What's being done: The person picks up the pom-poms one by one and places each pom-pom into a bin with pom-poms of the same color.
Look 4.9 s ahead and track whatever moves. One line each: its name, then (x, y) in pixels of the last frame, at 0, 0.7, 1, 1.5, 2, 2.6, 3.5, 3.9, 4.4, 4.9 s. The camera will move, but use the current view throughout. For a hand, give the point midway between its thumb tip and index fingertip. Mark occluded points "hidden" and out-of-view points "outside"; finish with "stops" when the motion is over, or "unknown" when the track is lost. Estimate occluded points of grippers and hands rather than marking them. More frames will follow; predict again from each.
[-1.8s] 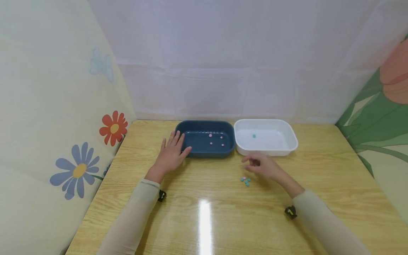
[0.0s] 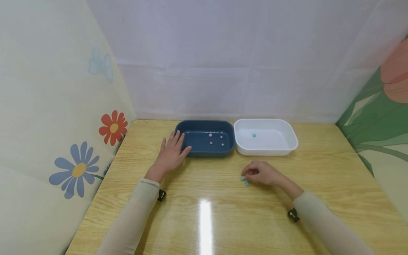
pink pom-pom: (244, 177) (244, 177) (244, 177) (242, 173) (239, 162) (233, 152) (223, 136) (222, 134) (219, 133) (226, 137)
right hand: (236, 178) (237, 179) (237, 179) (236, 173) (233, 162) (226, 153) (216, 137) (214, 135) (211, 133) (215, 129)

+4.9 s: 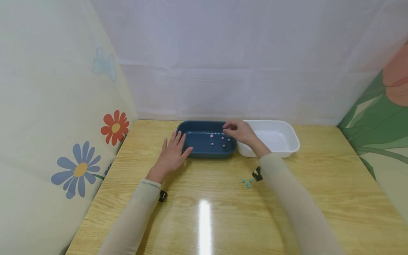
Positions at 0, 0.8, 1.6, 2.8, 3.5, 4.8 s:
right hand: (217, 130) (229, 147) (244, 165) (245, 179) (243, 181) (248, 174)

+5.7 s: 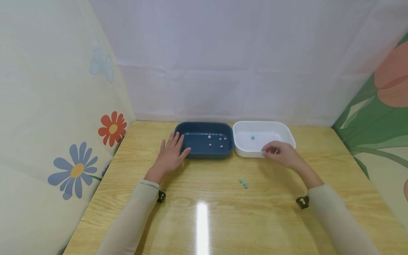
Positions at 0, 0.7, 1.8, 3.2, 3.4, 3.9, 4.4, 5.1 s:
turquoise pom-pom: (263, 152) (269, 141) (268, 137) (259, 137) stops
right hand: (257, 153) (262, 141) (263, 135) (257, 149) (255, 153) (247, 163) (241, 168) (235, 176)

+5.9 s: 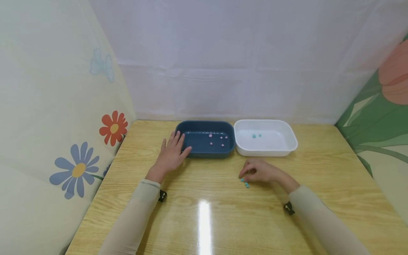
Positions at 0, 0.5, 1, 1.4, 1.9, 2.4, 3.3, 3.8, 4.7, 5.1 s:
turquoise pom-pom: (242, 180) (242, 180) (242, 180) (244, 173) (248, 164) (256, 151) (267, 138) (268, 136) (265, 146) hidden
right hand: (236, 179) (236, 180) (236, 179) (238, 174) (242, 164) (250, 152) (260, 138) (262, 136) (263, 133) (264, 132)

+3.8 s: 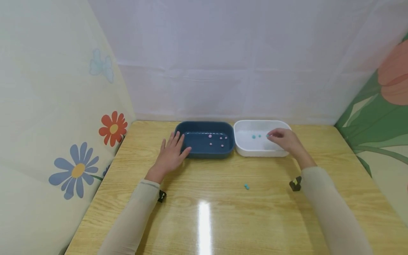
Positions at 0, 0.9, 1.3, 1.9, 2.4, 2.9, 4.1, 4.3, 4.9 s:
turquoise pom-pom: (268, 137) (265, 147) hidden hidden hidden hidden hidden hidden hidden
right hand: (261, 136) (263, 134) (263, 132) (258, 141) (257, 152) (255, 163) (245, 185) (245, 186) (242, 189)

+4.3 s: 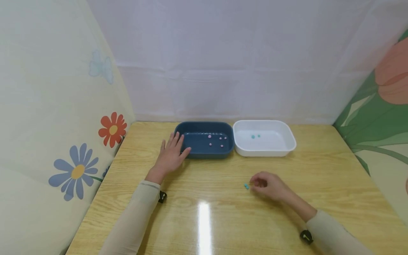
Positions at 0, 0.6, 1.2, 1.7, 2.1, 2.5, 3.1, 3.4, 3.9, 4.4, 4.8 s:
turquoise pom-pom: (247, 188) (247, 188) (248, 186) (248, 186) (248, 185) (250, 181) (254, 168) (256, 162) (258, 151) (262, 142) (263, 139)
right hand: (245, 186) (242, 189) (240, 188) (242, 187) (242, 186) (244, 181) (248, 169) (249, 163) (252, 152) (255, 142) (257, 138)

